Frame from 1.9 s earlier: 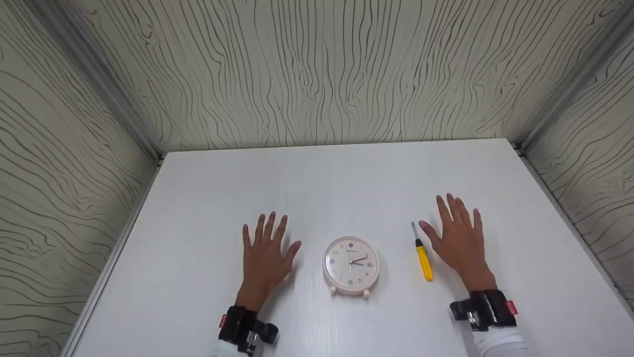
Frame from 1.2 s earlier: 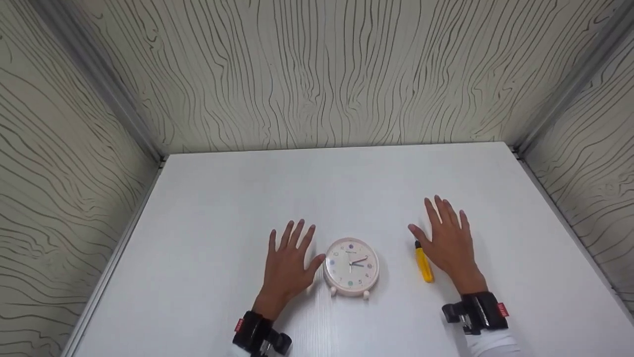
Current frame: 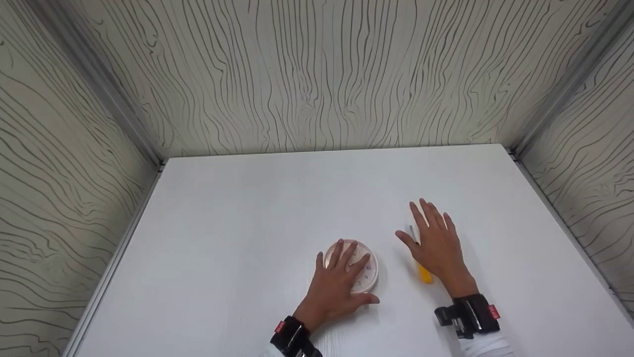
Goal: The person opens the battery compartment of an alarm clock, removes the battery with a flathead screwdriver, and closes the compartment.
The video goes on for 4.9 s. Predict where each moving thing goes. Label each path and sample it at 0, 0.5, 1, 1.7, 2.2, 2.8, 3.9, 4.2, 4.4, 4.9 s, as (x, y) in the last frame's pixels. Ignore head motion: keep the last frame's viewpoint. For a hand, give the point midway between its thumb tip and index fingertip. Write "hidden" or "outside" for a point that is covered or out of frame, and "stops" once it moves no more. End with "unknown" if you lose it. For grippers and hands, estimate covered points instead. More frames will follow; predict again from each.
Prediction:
pink round alarm clock: (351, 268) (350, 267) (341, 259) (347, 253) (355, 253) (362, 257) (359, 258) (361, 259) (361, 262) (361, 266)
left hand: (382, 284) (380, 283) (368, 269) (363, 259) (364, 256) (363, 255) (345, 252) (349, 257) (356, 263) (362, 278)

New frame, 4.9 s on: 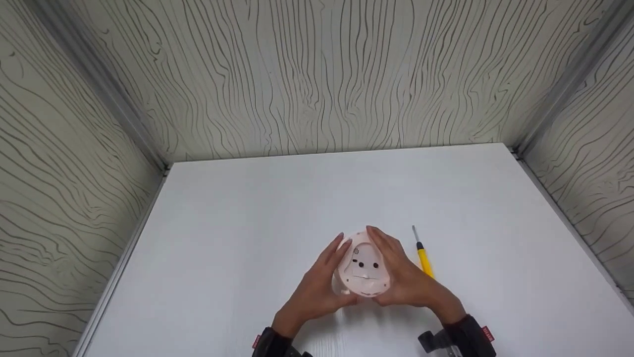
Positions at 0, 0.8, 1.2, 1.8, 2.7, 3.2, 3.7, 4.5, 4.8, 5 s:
pink battery compartment cover: (366, 279) (360, 278) (360, 279) (358, 278) (357, 279) (393, 266) (428, 253) (451, 265) hidden hidden
right hand: (376, 271) (371, 277) (371, 280) (365, 286) (367, 290) (372, 283) (438, 268) (453, 272) (432, 275) (430, 277)

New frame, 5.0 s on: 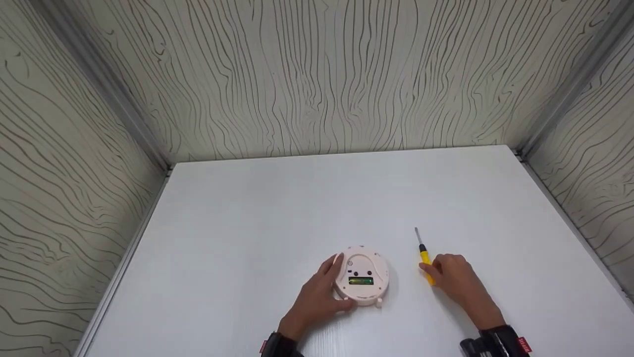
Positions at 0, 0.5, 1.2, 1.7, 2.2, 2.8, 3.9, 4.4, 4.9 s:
yellow-handled flathead screwdriver: (426, 259) (428, 260) (409, 247) (393, 259) (384, 260) (377, 260) (402, 265) (402, 261) (410, 253)
right hand: (432, 280) (438, 279) (419, 258) (399, 265) (389, 270) (381, 268) (412, 269) (413, 267) (421, 267)

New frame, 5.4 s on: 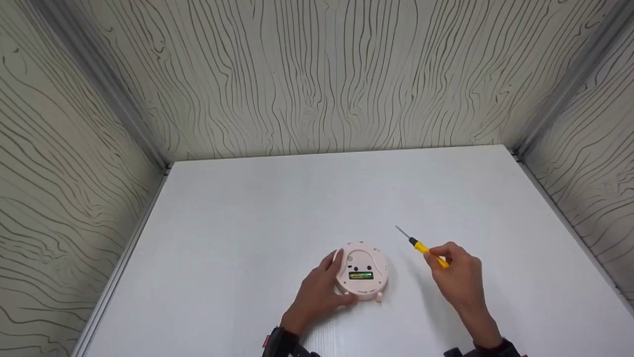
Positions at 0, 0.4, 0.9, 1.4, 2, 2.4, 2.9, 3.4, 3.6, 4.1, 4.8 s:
yellow-handled flathead screwdriver: (424, 249) (429, 256) (422, 261) (421, 261) (428, 262) stops
green battery: (361, 276) (361, 276) (361, 276) (361, 276) (361, 276) hidden hidden hidden hidden hidden (288, 265)
right hand: (436, 262) (438, 267) (431, 275) (427, 278) (425, 261) (425, 255) (427, 255) (429, 257) (429, 256) (432, 256) (456, 258)

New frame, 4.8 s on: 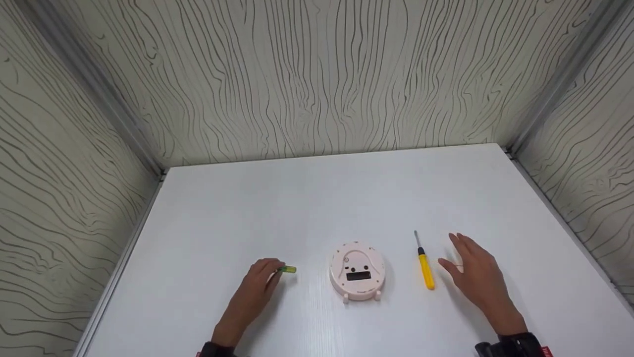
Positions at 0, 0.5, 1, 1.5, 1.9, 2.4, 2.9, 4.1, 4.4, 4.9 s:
green battery: (285, 269) (255, 280) stops
pink battery compartment cover: (455, 265) (455, 265) (455, 265) (452, 265) (441, 260) (361, 265) (356, 276) stops
left hand: (292, 279) (258, 291) (255, 293) (267, 282) (317, 277) (361, 278) (361, 278) unknown
right hand: (452, 257) (464, 263) (459, 273) (458, 273) (449, 268) (373, 274) (366, 283) stops

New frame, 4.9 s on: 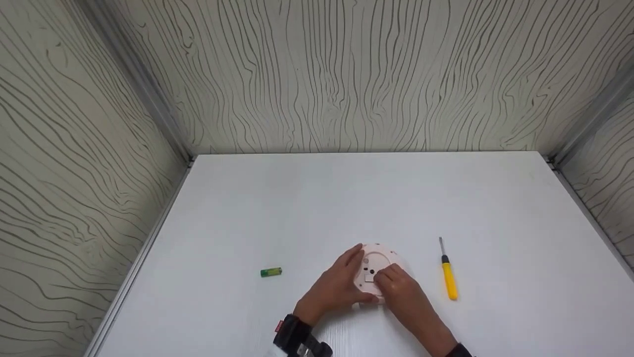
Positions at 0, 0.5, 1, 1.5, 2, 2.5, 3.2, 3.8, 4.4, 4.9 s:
pink round alarm clock: (378, 273) (378, 273) (378, 273) (378, 273) (377, 272) (378, 271) (385, 256) (383, 257) (385, 258) (380, 257)
right hand: (382, 290) (384, 288) (382, 285) (384, 286) (383, 276) (390, 279) (396, 264) stops

